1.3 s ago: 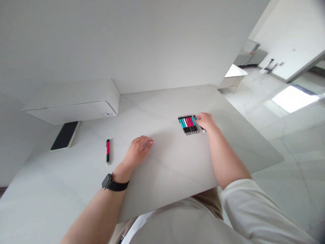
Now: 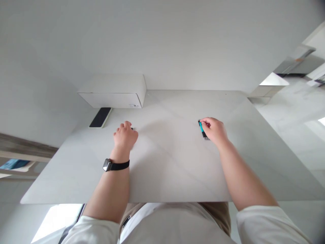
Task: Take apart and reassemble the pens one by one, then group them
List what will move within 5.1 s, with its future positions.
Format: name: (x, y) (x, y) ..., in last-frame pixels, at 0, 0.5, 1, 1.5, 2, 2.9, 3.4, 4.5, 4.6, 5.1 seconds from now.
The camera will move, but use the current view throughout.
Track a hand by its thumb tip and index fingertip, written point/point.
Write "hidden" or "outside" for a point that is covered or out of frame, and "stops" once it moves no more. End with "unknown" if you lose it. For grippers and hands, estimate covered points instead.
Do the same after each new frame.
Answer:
red pen barrel: (138, 134) (156, 132) (177, 134) stops
black pen grip section: (136, 142) (151, 139) (167, 135) stops
silver pen tip cone: (134, 147) (148, 141) (162, 135) hidden hidden hidden hidden hidden hidden hidden
left hand: (134, 132)/(131, 125) (153, 136)/(156, 127) (168, 140)/(168, 132) (167, 136)/(167, 135) stops
right hand: (204, 123)/(201, 122) (185, 135)/(182, 131) (182, 133)/(183, 133) (183, 132)/(183, 133) (183, 134)/(183, 133) (182, 133)/(182, 137) (182, 134)/(182, 136) (182, 133)/(181, 137) (182, 134)/(181, 135) (182, 134)/(182, 130)

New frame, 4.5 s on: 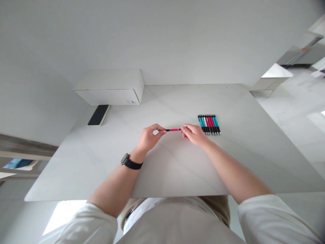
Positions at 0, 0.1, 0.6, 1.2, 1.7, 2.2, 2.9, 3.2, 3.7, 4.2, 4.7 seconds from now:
red pen barrel: (176, 129) (177, 129) (177, 129) (178, 129) (185, 125) (187, 128) (190, 130) (189, 134) (185, 132) (187, 129) (187, 129)
black pen grip section: (167, 130) (167, 130) (167, 129) (165, 135) (158, 133) (158, 133) (158, 134) (159, 134) (159, 133) (159, 134) (164, 136)
thin white ink refill: hidden hidden hidden hidden (169, 129) (168, 128) (168, 128) (169, 129) (169, 129) (170, 129) (173, 136)
left hand: (166, 131)/(164, 131) (166, 131)/(164, 131) (166, 131)/(164, 131) (168, 137)/(171, 134) (163, 133)/(164, 133) (163, 132)/(164, 133) (163, 132)/(164, 133) (164, 132)/(165, 133) (164, 132)/(165, 134) (165, 133)/(166, 133) (170, 138)/(170, 137)
right hand: (181, 128)/(181, 133) (181, 130)/(180, 131) (182, 130)/(181, 126) (180, 129)/(179, 129) (189, 122)/(187, 124) (190, 125)/(188, 127) (191, 123)/(190, 124) (188, 127)/(187, 124) (185, 134)/(184, 129) (187, 131)/(185, 126) (178, 137)/(176, 138)

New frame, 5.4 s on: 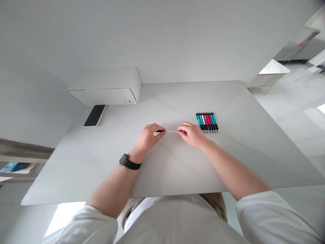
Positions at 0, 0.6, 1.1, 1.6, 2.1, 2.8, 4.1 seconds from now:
black pen grip section: (160, 131) (158, 131) (153, 129) (155, 130) (155, 130) (157, 130) (155, 128)
thin white ink refill: (173, 131) (174, 128) (180, 122) (175, 129) (175, 128) (174, 123) (174, 123)
left hand: (166, 132)/(166, 131) (163, 132)/(164, 132) (159, 127)/(159, 127) (161, 128)/(161, 128) (161, 129)/(162, 128) (162, 129)/(163, 129) (161, 127)/(159, 122)
right hand: (180, 132)/(178, 133) (180, 127)/(181, 128) (190, 117)/(190, 119) (173, 121)/(177, 124) (173, 122)/(176, 123) (165, 126)/(166, 128) (169, 121)/(168, 123)

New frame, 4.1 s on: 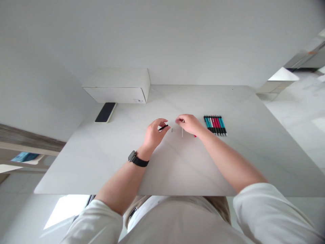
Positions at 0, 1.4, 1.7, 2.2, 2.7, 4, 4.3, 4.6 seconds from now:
black pen grip section: (164, 127) (177, 130) (177, 130) (179, 130) (181, 130) (182, 128) (183, 122) (169, 129)
silver pen tip cone: hidden hidden hidden hidden (172, 129) (162, 129) stops
left hand: (169, 128)/(167, 122) (173, 131)/(173, 134) (173, 131)/(173, 134) (174, 131)/(174, 134) (172, 129)/(171, 135) (156, 130)/(162, 123) (151, 127)/(155, 120) (153, 126)/(155, 119)
right hand: (177, 122)/(176, 124) (182, 131)/(181, 134) (182, 131)/(181, 133) (180, 134)/(181, 131) (182, 132)/(181, 131) (185, 129)/(181, 126) (186, 122)/(183, 118) (171, 127)/(169, 126)

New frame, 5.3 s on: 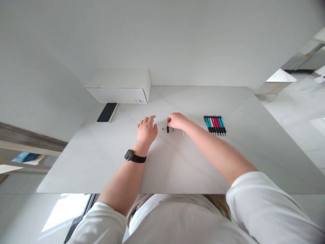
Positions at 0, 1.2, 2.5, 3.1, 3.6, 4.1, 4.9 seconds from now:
black pen grip section: (168, 129) (167, 129) (167, 129) (164, 126) (182, 126) (183, 130) (182, 131)
silver pen tip cone: (163, 129) (163, 129) (161, 127) (157, 119) (174, 128) (176, 130) (176, 132)
left hand: (155, 125)/(156, 117) (178, 150)/(181, 150) (162, 128)/(163, 128) (158, 118)/(156, 117) (175, 129)/(173, 128) (177, 131)/(175, 130) (178, 132)/(176, 132)
right hand: (168, 126)/(168, 124) (188, 151)/(185, 150) (184, 135)/(181, 135) (169, 125)/(165, 126) (186, 129)/(183, 127) (188, 132)/(185, 131) (187, 133)/(184, 132)

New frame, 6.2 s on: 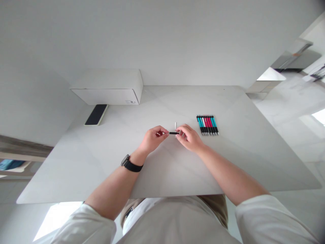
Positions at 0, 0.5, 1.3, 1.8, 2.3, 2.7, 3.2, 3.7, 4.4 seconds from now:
black pen grip section: (174, 133) (173, 133) (173, 134) (162, 122) (155, 118) (156, 119) (165, 124) (165, 125) (163, 122)
small metal spring: (165, 131) (165, 131) (165, 131) (165, 131) (165, 131) (166, 128) (169, 119) hidden hidden
left hand: (169, 134)/(168, 134) (169, 134)/(167, 134) (169, 136)/(169, 131) (160, 126)/(160, 125) (153, 122)/(154, 124) (155, 123)/(156, 124) (163, 128)/(162, 128) (164, 129)/(163, 129) (161, 126)/(161, 127)
right hand: (178, 136)/(176, 133) (177, 136)/(176, 135) (178, 136)/(176, 134) (179, 134)/(176, 132) (168, 128)/(164, 128) (170, 127)/(167, 128) (173, 118)/(169, 117) (171, 122)/(166, 118) (175, 129)/(172, 130)

